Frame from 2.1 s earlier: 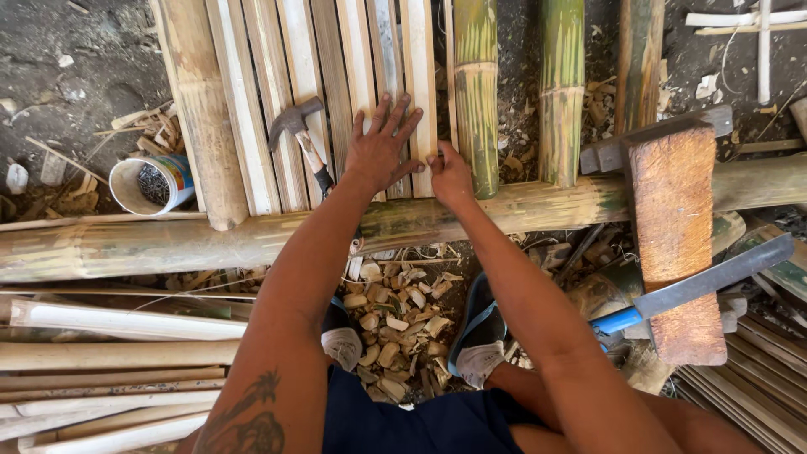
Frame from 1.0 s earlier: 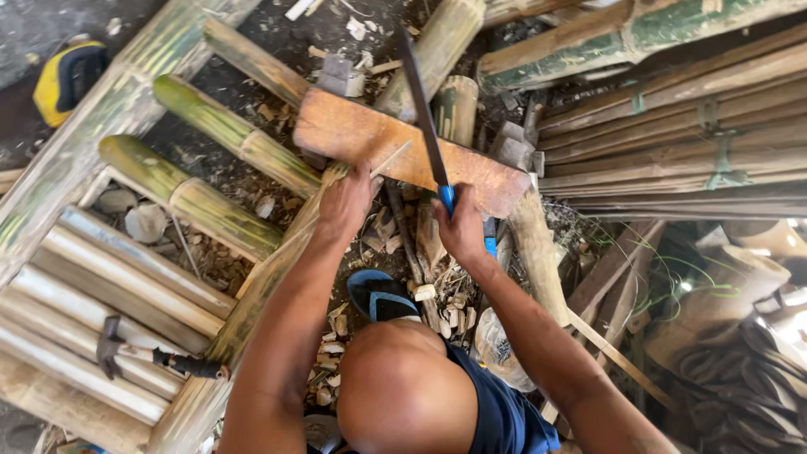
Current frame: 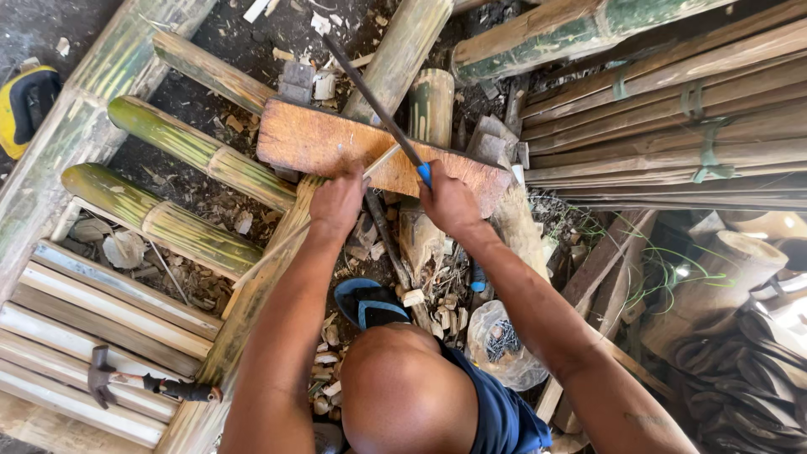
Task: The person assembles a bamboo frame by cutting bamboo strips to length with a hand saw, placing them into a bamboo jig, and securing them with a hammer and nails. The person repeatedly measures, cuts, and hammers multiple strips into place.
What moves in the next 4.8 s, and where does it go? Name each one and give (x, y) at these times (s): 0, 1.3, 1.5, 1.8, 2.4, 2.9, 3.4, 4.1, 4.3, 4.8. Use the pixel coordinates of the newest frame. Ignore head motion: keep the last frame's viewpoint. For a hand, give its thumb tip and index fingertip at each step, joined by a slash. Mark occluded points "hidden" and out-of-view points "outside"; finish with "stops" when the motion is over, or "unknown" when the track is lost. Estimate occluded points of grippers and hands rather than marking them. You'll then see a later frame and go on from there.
machete with blue handle: (385, 120) (409, 150) (369, 87) (387, 131) (396, 82) (439, 76) (472, 76) (372, 174) (398, 225) (398, 225)
pale split bamboo slat: (315, 219) (318, 218) (315, 219) (313, 222) (307, 215) (303, 213) (300, 213) (190, 228) (133, 262) (115, 250)
left hand: (369, 184)/(353, 166) (366, 183)/(347, 165) (364, 181)/(344, 170) (364, 179)/(345, 160) (360, 179)/(343, 171) (356, 179)/(341, 180) (357, 172)/(338, 171) (252, 236)/(281, 208) (203, 276)/(230, 256) (148, 331)/(110, 306)
right hand: (421, 180)/(431, 170) (420, 177)/(431, 170) (422, 176)/(432, 171) (421, 179)/(430, 167) (428, 170)/(440, 160) (435, 167)/(449, 160) (442, 161)/(453, 156) (387, 223)/(397, 198) (272, 252)/(259, 231) (188, 280)/(185, 268)

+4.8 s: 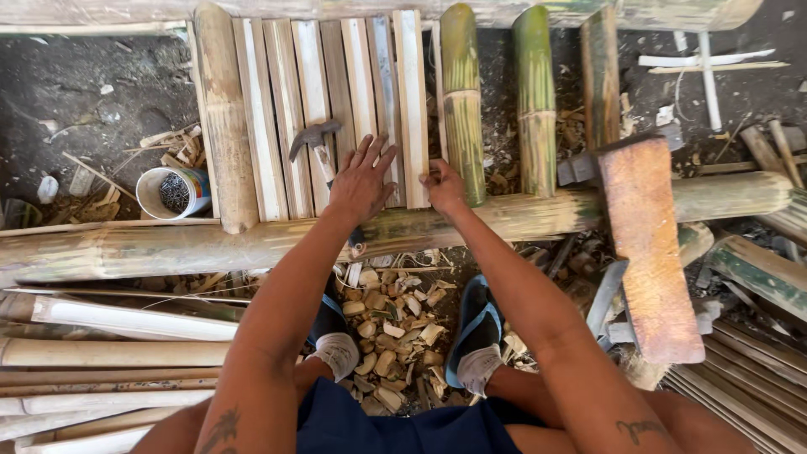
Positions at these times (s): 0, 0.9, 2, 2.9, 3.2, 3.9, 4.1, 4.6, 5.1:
claw hammer with black grip: (328, 170) (328, 170) (318, 176) (273, 186) (311, 187) (466, 223) (461, 234) (449, 233) (460, 232)
left hand: (391, 185)/(393, 144) (410, 182)/(412, 140) (244, 176)/(238, 160) (186, 200)/(167, 200) (192, 175)/(188, 172) (423, 205)/(424, 203) (418, 208)/(417, 204) (419, 207)/(421, 198) (414, 207)/(425, 196)
right hand: (421, 176)/(425, 165) (416, 183)/(418, 179) (333, 212)/(347, 185) (289, 217)/(298, 204) (321, 216)/(328, 207) (473, 249)/(478, 247) (468, 257)/(474, 252) stops

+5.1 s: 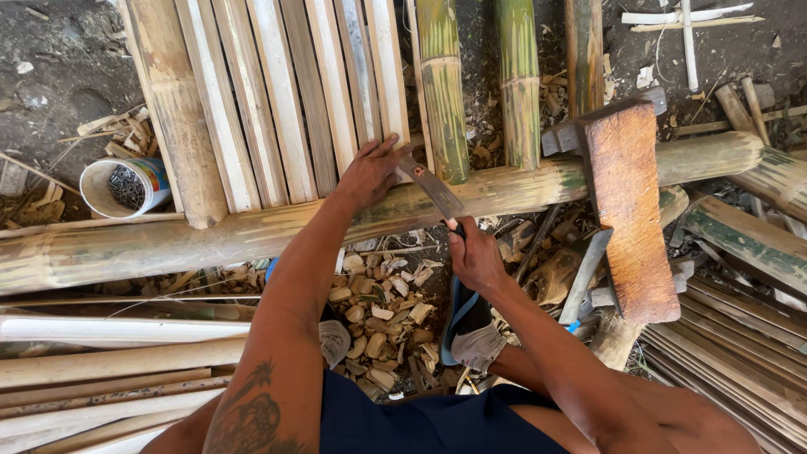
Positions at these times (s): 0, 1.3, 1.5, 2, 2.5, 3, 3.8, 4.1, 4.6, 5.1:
claw hammer with black grip: (445, 208) (410, 188) (297, 173) (190, 176) (193, 180) (305, 108) outside outside outside outside
left hand: (394, 182)/(405, 170) (362, 173)/(383, 129) (261, 158)/(261, 138) (144, 191)/(140, 187) (124, 193)/(115, 184) (230, 61)/(226, 54) outside outside (415, 69)/(378, 20) (411, 73)/(377, 26)
right hand: (452, 233)/(457, 224) (424, 206)/(430, 206) (343, 189)/(349, 185) (274, 189)/(290, 196) (272, 190)/(283, 193) (336, 158)/(332, 173) (420, 35)/(422, 34) (417, 35)/(417, 40) (424, 47)/(425, 37) (427, 26)/(427, 20)

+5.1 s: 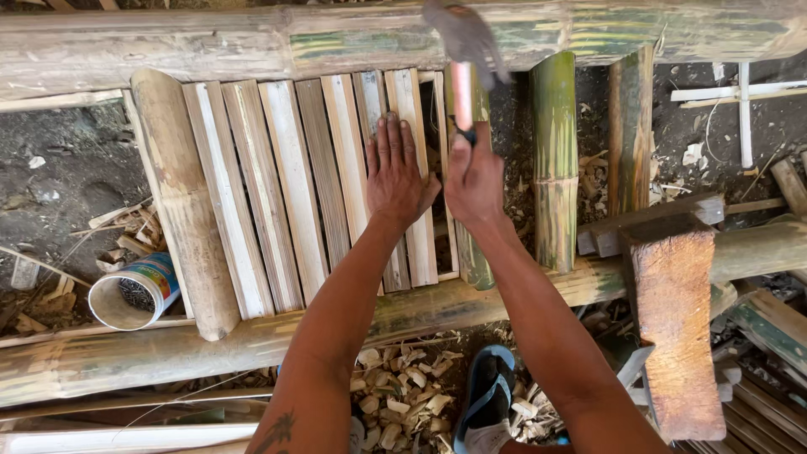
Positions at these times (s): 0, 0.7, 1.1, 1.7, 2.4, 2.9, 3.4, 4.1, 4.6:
claw hammer with black grip: (463, 91) (441, 110) (329, 219) (339, 253) stops
narrow bamboo slat with speckled back: outside outside outside outside outside outside outside outside (380, 238)
left hand: (436, 172)/(400, 121) (414, 186)/(400, 136) (226, 304)/(225, 276) outside outside outside outside outside (409, 303)/(436, 291)
right hand: (458, 138)/(458, 123) (448, 160)/(452, 151) (340, 271)/(346, 242) outside outside outside outside outside/(229, 433) (424, 364)/(453, 329)

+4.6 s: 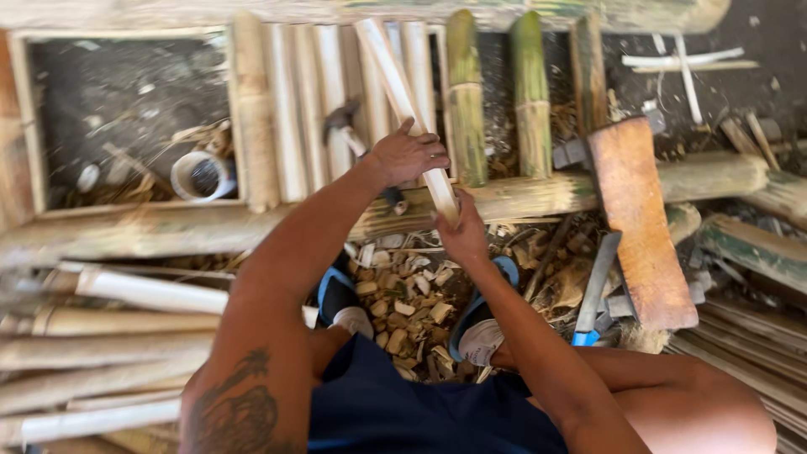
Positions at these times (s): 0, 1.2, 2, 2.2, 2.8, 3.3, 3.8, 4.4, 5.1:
machete with blue handle: (596, 288) (596, 288) (596, 288) (596, 288) (596, 288) (596, 288) (631, 312) (685, 232) (752, 231)
narrow bamboo slat with speckled back: (406, 120) (468, 132) (469, 124) (468, 125) (473, 128) (563, 172) (580, 216) (594, 238) (690, 262)
left hand: (424, 167)/(445, 163) (455, 191)/(481, 178) (456, 193)/(480, 178) (456, 193)/(480, 178) (458, 197)/(485, 182) (597, 224)/(594, 196) (641, 230)/(611, 210) (650, 259)/(627, 237) (604, 287)/(604, 271)
right hand: (433, 213)/(457, 189) (470, 221)/(478, 201) (469, 222)/(478, 203) (469, 223)/(479, 204) (476, 227)/(484, 208) (637, 283)/(648, 267) (605, 361)/(615, 349) (656, 293)/(672, 285) (689, 286)/(706, 286)

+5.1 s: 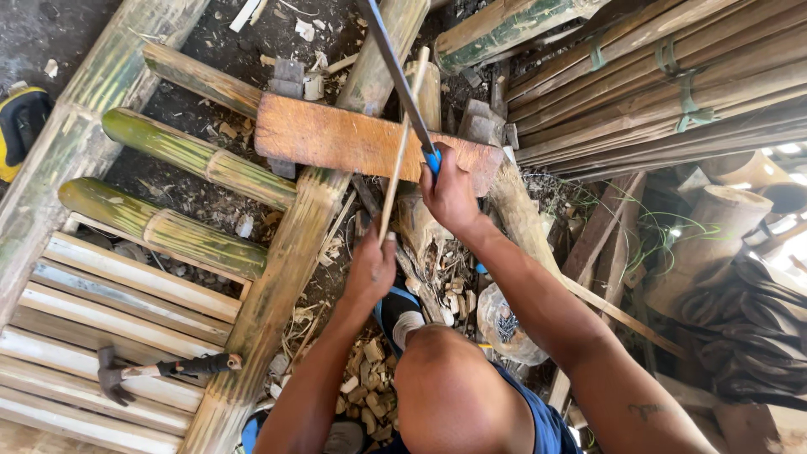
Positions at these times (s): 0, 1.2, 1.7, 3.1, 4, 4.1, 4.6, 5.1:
machete with blue handle: (398, 82) (411, 90) (405, 123) (379, 240) stops
narrow bamboo slat with speckled back: (401, 151) (418, 129) (392, 204) (125, 262) (127, 264) (120, 265) (118, 252) (83, 271)
left hand: (387, 233)/(380, 215) (384, 225)/(385, 206) (381, 229)/(365, 208) (190, 282)/(134, 260) (161, 287)/(129, 261) (157, 295)/(123, 272) (144, 272)/(132, 247) (56, 270)/(58, 267)
right hand: (424, 167)/(435, 150) (434, 161)/(449, 147) (428, 190)/(442, 177) (221, 294)/(200, 247) (222, 306)/(209, 281) (220, 309)/(215, 285) (221, 268)/(211, 268) (201, 292)/(180, 229)

